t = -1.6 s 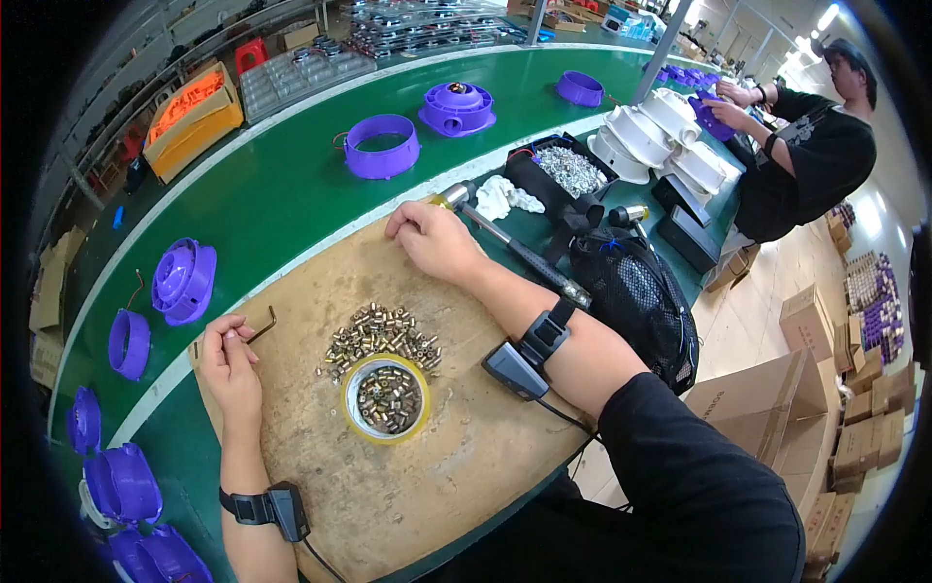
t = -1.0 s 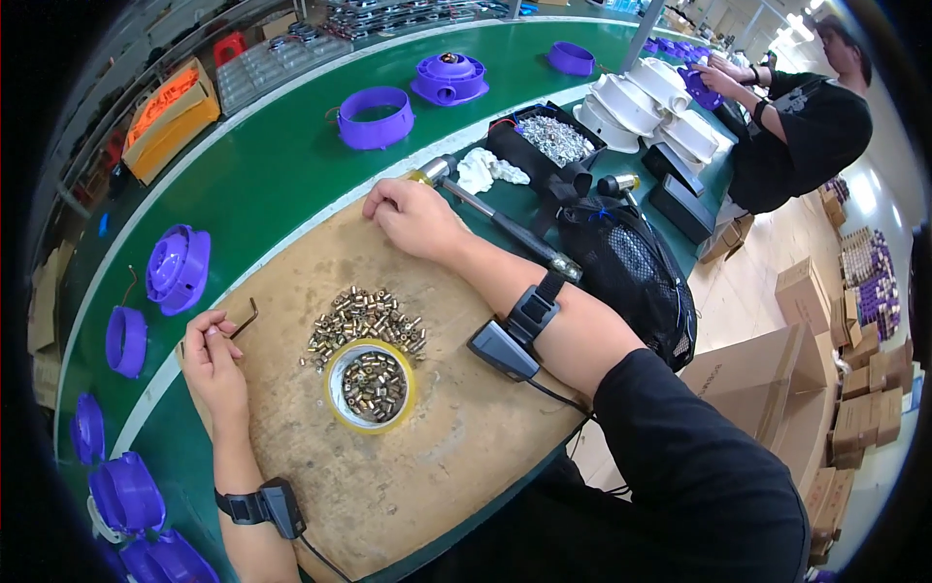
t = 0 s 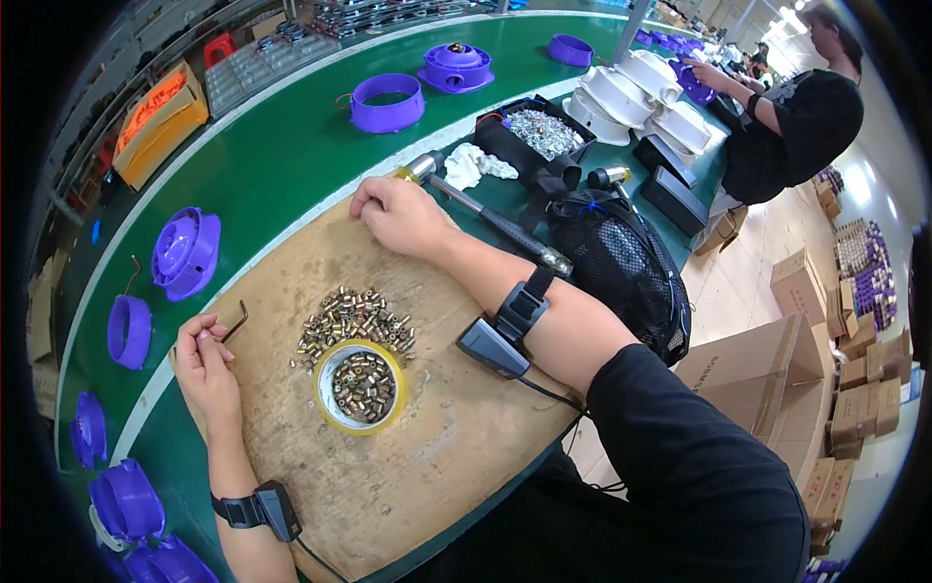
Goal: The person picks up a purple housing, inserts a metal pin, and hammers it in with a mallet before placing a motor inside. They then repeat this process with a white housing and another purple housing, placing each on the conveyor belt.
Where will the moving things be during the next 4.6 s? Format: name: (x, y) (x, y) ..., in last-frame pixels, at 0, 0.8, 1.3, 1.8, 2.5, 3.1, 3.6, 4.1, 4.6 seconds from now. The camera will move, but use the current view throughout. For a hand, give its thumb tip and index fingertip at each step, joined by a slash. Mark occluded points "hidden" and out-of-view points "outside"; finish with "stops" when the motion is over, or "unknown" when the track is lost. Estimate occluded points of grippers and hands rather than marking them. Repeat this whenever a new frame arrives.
right hand: (373, 207)/(363, 210) (374, 205)/(363, 209) (377, 204)/(366, 208) (380, 202)/(368, 206) (383, 200)/(372, 204) (381, 198)/(373, 207) (382, 199)/(372, 203) (386, 200)/(379, 204) (404, 184)/(395, 189)

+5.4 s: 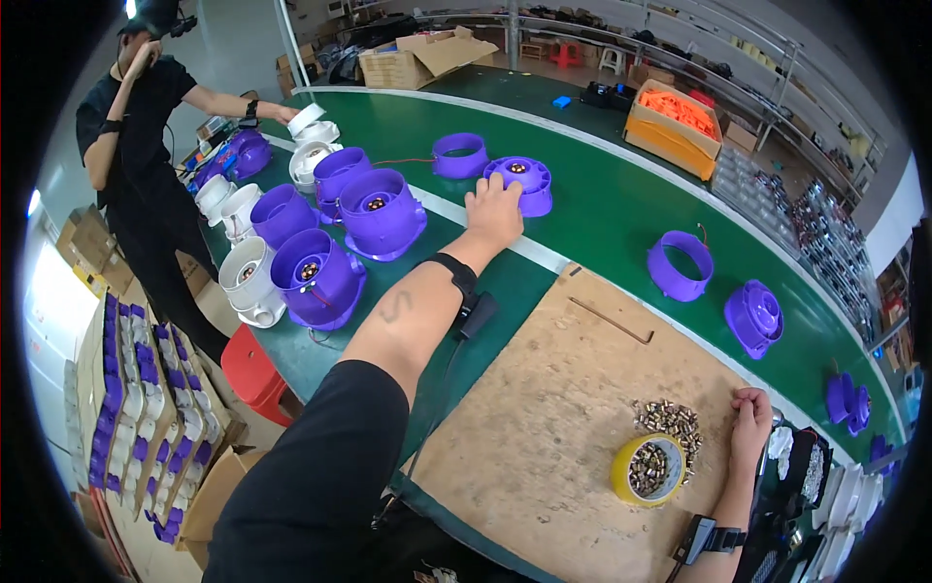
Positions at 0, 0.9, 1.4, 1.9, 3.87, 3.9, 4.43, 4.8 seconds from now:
L-shaped metal hex key: (612, 322) (612, 322) (612, 322) (612, 322) (697, 482) stops
mallet with yellow and black head: (755, 465) (755, 465) (755, 465) (755, 465) (827, 462) (828, 488) (764, 553) (732, 549)
purple fan housing: (520, 187) (659, 265) (677, 468) stops
left hand: (512, 211)/(513, 193) (619, 222)/(601, 233) (667, 411)/(637, 446) (661, 379)/(631, 398) (678, 477)/(675, 476) (681, 479)/(679, 478) (687, 485)/(688, 483) (684, 485)/(686, 484)
right hand: (744, 402)/(739, 398) (743, 396)/(736, 390) (740, 397)/(734, 388) (748, 398)/(741, 389) (818, 478)/(791, 485) (809, 500)/(783, 506) (741, 575)/(737, 571) (735, 581)/(742, 570)

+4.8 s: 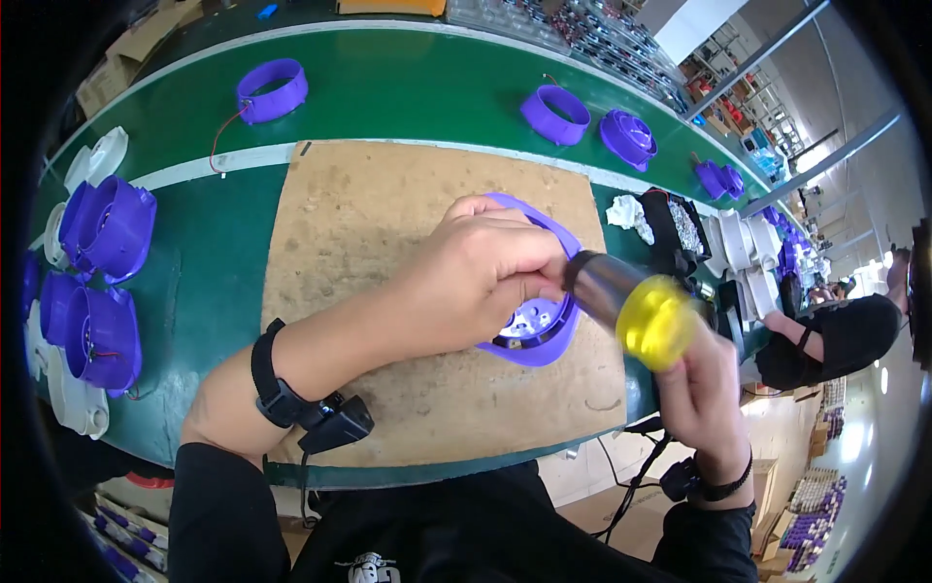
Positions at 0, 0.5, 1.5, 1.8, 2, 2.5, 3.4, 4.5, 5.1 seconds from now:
L-shaped metal hex key: (562, 283) (573, 291) (408, 155) (379, 180) stops
mallet with yellow and black head: (663, 332) (753, 375) (623, 216) (612, 213) (580, 178) stops
purple fan housing: (518, 283) (518, 283) (518, 283) (518, 283) (504, 275) (539, 246) (492, 102) (518, 117) (488, 139)
left hand: (546, 291)/(546, 288) (544, 288)/(543, 286) (402, 159)/(414, 160) (409, 180)/(404, 180) (455, 207)/(431, 230) (506, 171)/(482, 231) (450, 93)/(441, 57) (477, 143)/(460, 79) (440, 129)/(424, 109)
right hand: (692, 363)/(686, 346) (722, 389)/(694, 397) (623, 230)/(629, 235) (615, 217)/(624, 220) (590, 227)/(578, 250) (614, 213)/(579, 228) (575, 171)/(590, 122) (524, 190)/(537, 159) (451, 235)/(538, 105)

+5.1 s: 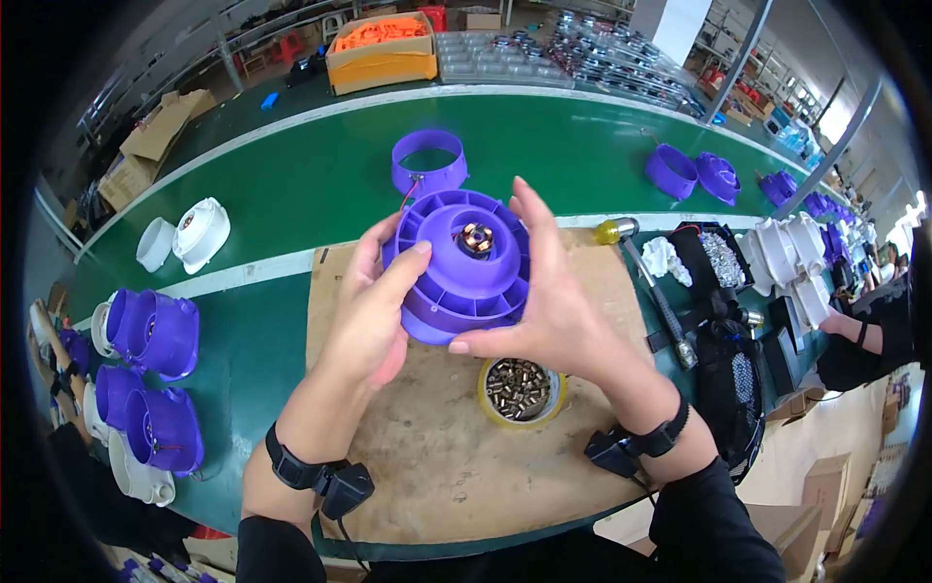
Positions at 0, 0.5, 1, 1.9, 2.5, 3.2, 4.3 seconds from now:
purple fan housing: (459, 265) (544, 162) (549, 167) (578, 165) stops
white fan housing: (201, 233) (201, 233) (201, 233) (201, 233) (239, 217) (254, 215) (425, 243)
left hand: (428, 240)/(416, 210) (373, 212)/(360, 191) (376, 214)/(372, 186) (299, 214)/(294, 219) (258, 239)/(249, 224) (268, 241)/(261, 225) (340, 205)/(378, 215)
right hand: (461, 343)/(528, 183) (530, 197)/(595, 121) (541, 191)/(581, 132) (620, 200)/(614, 224) (607, 206)/(607, 231) (598, 207)/(599, 234) (567, 205)/(555, 234)

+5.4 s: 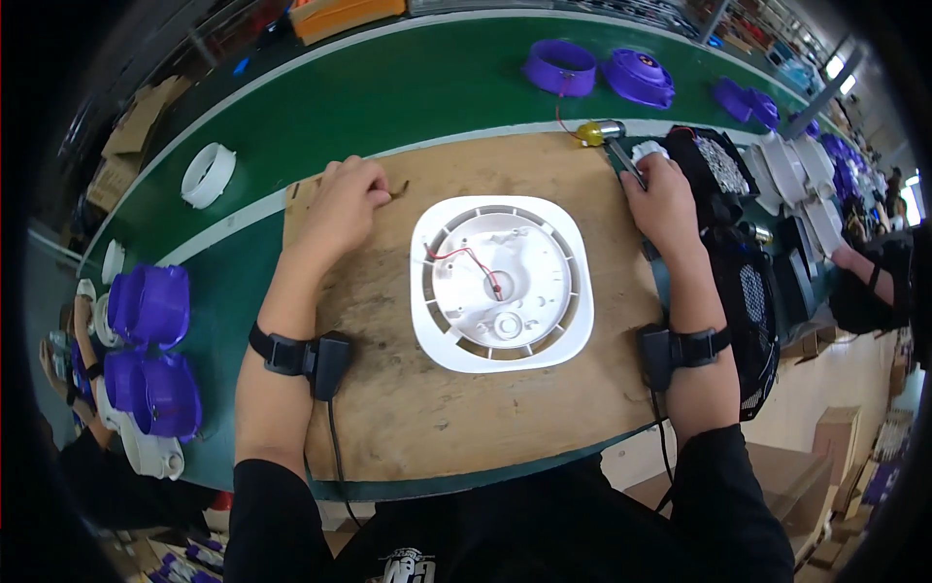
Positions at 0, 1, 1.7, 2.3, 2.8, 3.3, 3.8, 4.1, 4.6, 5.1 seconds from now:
L-shaped metal hex key: (373, 194) (492, 224) (520, 230) (515, 246) (523, 245) (491, 262) (375, 160) (377, 202) (350, 206) (350, 206)
mallet with yellow and black head: (629, 168) (635, 166) (678, 109) (673, 175) (701, 178) (693, 147) (622, 160) (603, 156) (595, 165) (595, 165)
white fan housing: (501, 284) (501, 284) (501, 284) (501, 284) (501, 284) (501, 284) (501, 284) (501, 284) (500, 281) (565, 143)
left hand: (379, 191)/(376, 181) (494, 232)/(500, 212) (510, 260)/(508, 251) (514, 262)/(525, 255) (521, 267)/(526, 258) (506, 271)/(507, 268) (380, 168)/(393, 158) (400, 192)/(405, 189) (447, 237)/(443, 267) (356, 148)/(409, 174)
right hand: (629, 174)/(645, 170) (634, 177)/(641, 171) (672, 122)/(666, 164) (654, 210)/(679, 208) (674, 206)/(683, 214) (680, 172)/(687, 196) (628, 168)/(636, 165) (612, 158)/(620, 157) (558, 205)/(567, 248) (668, 99)/(621, 103)

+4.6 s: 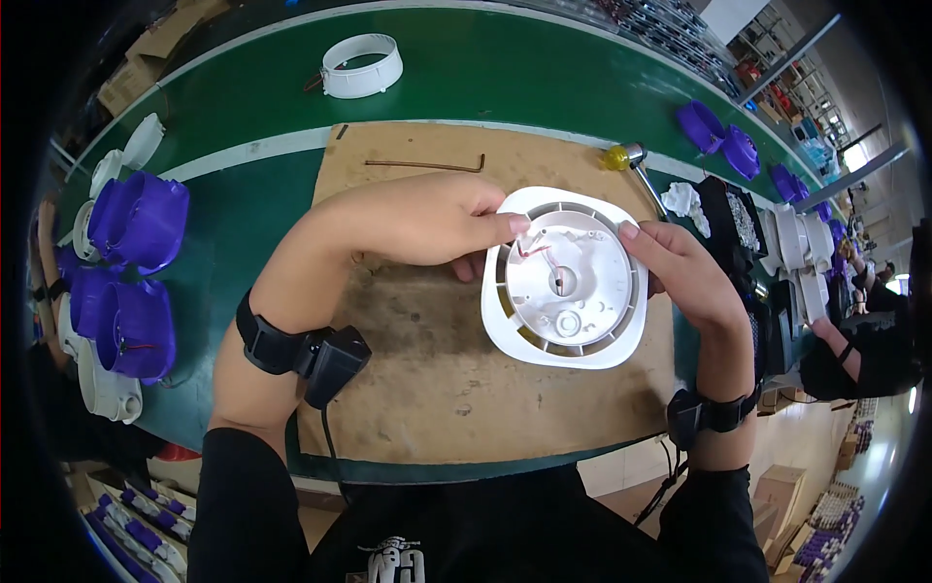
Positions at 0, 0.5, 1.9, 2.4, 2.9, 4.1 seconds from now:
white fan housing: (564, 277) (651, 175) (559, 55) (555, 46) (531, 52) (591, 62)
left hand: (529, 223)/(504, 251) (542, 111)/(537, 153) (511, 160)/(486, 60) (512, 154)/(490, 59) (498, 141)/(472, 65) (443, 123)/(423, 80)
right hand: (625, 222)/(614, 262) (740, 165)/(697, 153) (561, 175)/(579, 141) (555, 170)/(576, 140) (544, 169)/(569, 140) (587, 125)/(605, 73)

